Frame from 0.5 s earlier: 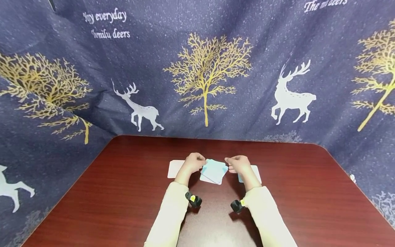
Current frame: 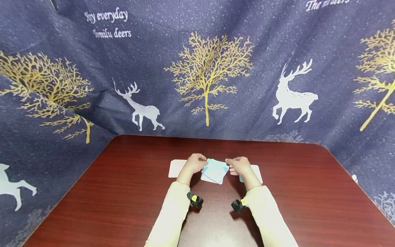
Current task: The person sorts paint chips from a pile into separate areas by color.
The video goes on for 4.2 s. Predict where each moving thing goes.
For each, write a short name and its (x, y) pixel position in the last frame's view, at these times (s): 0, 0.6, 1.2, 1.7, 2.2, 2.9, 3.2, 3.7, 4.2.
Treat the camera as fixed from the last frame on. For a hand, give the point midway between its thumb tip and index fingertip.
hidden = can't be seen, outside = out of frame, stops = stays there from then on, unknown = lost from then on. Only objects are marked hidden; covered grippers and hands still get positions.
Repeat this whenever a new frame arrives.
light blue paint chip: (215, 170) (216, 170) (216, 170) (215, 167) (215, 166) (216, 164) (216, 164) (221, 163) (236, 163)
left hand: (207, 162) (205, 162) (206, 161) (206, 162) (207, 162) (206, 161) (206, 161) (211, 161) (224, 160)
right hand: (228, 162) (227, 162) (225, 160) (225, 162) (226, 162) (226, 161) (226, 161) (233, 160) (247, 160)

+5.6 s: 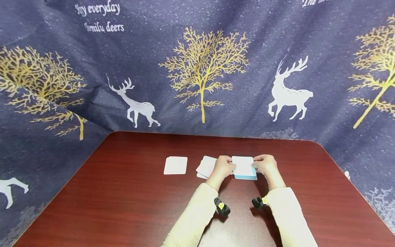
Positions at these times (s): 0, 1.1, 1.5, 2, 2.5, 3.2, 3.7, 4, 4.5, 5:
left hand: (234, 166) (235, 167) (236, 167) (236, 164) (234, 161) (217, 154) (205, 155) (204, 158) (203, 160) (204, 161)
right hand: (254, 164) (252, 165) (252, 165) (251, 164) (248, 160) (230, 157) (221, 161) stops

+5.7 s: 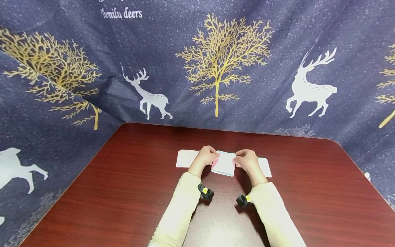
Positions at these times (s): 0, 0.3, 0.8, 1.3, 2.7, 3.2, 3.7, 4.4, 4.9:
pink paint chip: (224, 163) (224, 162) (223, 161) (224, 160) (206, 152) (191, 150) (188, 149) (189, 152) (189, 155)
left hand: (217, 155) (216, 156) (216, 154) (214, 155) (197, 146) (183, 145) (179, 146) (179, 149) (180, 152)
right hand: (235, 158) (235, 157) (235, 156) (235, 155) (219, 148) (206, 146) (201, 146) (200, 149) (199, 153)

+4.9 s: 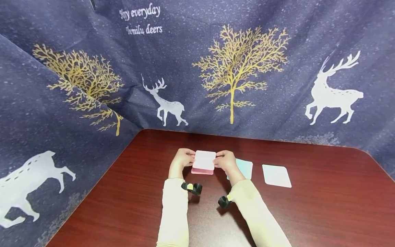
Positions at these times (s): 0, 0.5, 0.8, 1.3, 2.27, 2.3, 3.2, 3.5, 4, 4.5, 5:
light blue paint chip: (243, 169) (243, 169) (243, 169) (243, 169) (243, 169) (243, 169) (243, 169) (243, 169) (253, 171) (256, 170) (255, 168)
left hand: (195, 157) (195, 160) (194, 161) (193, 158) (205, 151) (205, 150) (223, 153) (226, 154) (231, 158) (233, 161) (234, 160)
right hand: (214, 159) (213, 161) (213, 162) (213, 161) (222, 155) (222, 155) (243, 158) (247, 159) (251, 162) stops

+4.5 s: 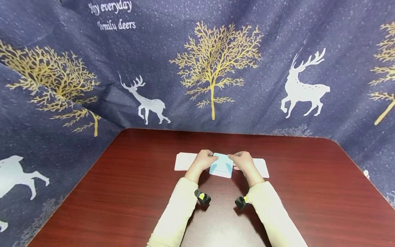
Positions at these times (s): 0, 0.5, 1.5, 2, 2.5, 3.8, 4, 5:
light blue paint chip: (222, 163) (221, 162) (220, 159) (220, 159) (220, 159) (230, 158) (234, 156) (249, 158)
left hand: (215, 156) (215, 156) (211, 157) (211, 156) (211, 156) (219, 153) (223, 152) (237, 154)
right hand: (230, 157) (230, 157) (231, 157) (230, 158) (230, 158) (241, 155) (245, 154) (260, 155)

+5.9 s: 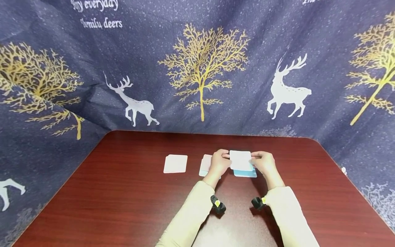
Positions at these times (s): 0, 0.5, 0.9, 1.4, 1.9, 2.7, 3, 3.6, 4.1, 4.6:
light blue paint chip: (241, 161) (244, 164) (245, 165) (245, 166) (245, 167) (249, 169) stops
pink paint chip: (206, 163) (206, 163) (206, 163) (206, 163) (206, 163) (206, 163) (206, 163) (206, 163) (217, 164) (218, 165)
left hand: (229, 158) (232, 162) (233, 164) (234, 164) (235, 162) (224, 153) (216, 150) (205, 156) stops
right hand: (251, 159) (254, 162) (253, 164) (253, 163) (254, 162) (241, 154) (232, 152) (221, 158) stops

